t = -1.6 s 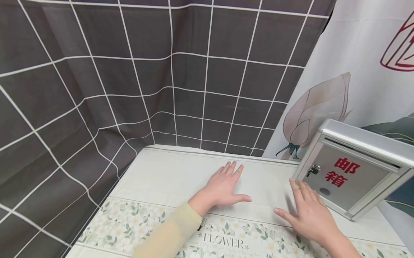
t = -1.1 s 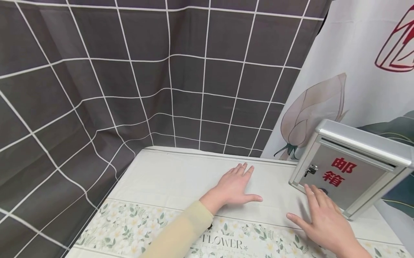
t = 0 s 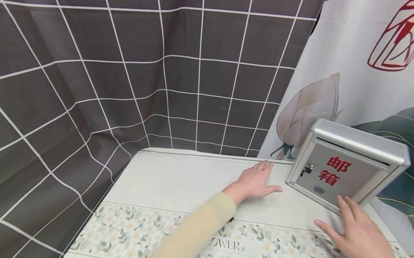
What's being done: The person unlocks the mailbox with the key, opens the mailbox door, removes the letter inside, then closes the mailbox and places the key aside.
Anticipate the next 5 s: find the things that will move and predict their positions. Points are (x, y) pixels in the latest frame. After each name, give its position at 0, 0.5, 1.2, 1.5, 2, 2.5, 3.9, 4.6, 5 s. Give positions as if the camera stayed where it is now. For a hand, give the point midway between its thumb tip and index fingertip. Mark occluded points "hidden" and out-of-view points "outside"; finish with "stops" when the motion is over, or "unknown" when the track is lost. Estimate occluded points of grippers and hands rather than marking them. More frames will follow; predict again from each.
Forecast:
silver metal mailbox: (345, 168) (345, 168) (345, 168) (345, 167) (345, 167) (346, 167) (313, 163) (278, 159) (262, 157)
black-headed keys: (305, 171) (305, 171) (305, 171) (305, 171) (305, 171) (306, 171) (278, 171) (249, 170) (235, 170)
left hand: (282, 175) (290, 171) (293, 164) (295, 161) (298, 161) (302, 163) (274, 162) (244, 162) (230, 162)
right hand: (333, 211) (353, 212) (370, 197) (367, 192) (369, 204) (370, 205) (336, 197) (301, 183) (285, 181)

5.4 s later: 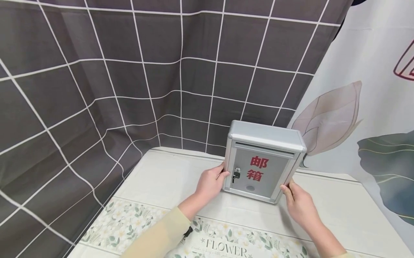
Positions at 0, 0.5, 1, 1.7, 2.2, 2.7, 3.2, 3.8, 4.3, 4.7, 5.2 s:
silver metal mailbox: (263, 162) (255, 163) stops
right hand: (286, 184) (281, 185) (279, 188) (279, 183) (281, 183) (281, 190) (265, 192) (241, 184) (233, 180) stops

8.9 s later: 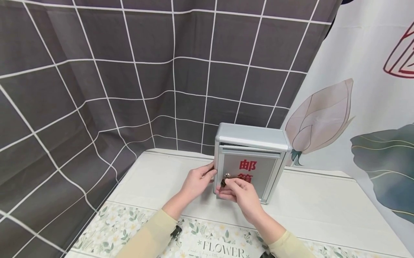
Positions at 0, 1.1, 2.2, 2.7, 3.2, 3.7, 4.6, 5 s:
black-headed keys: (224, 183) (229, 197) (247, 217) (257, 224) (267, 229) (276, 231) (282, 233) (282, 233)
right hand: (225, 184) (232, 201) (249, 218) (260, 226) (270, 230) (279, 233) (285, 235) (284, 235)

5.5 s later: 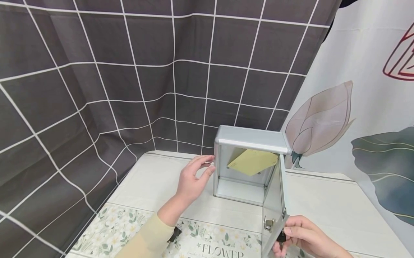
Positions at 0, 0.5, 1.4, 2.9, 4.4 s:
yellow envelope: (252, 162) (252, 162) (252, 162) (257, 161) (251, 174)
left hand: (217, 163) (229, 172) (242, 167) (254, 158) (247, 179)

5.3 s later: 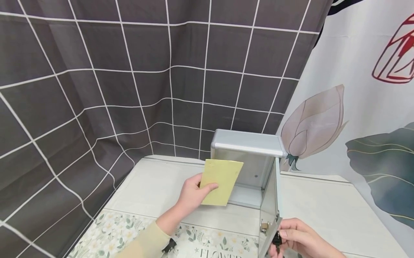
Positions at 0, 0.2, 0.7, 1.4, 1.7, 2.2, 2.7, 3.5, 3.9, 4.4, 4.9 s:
yellow envelope: (220, 182) (211, 181) (188, 175) (169, 172) (166, 174) (164, 180) (163, 183) stops
left hand: (219, 183) (211, 182) (189, 175) (168, 171) (166, 172) (163, 176) (157, 180) (156, 184) (159, 174) (176, 165) (195, 170)

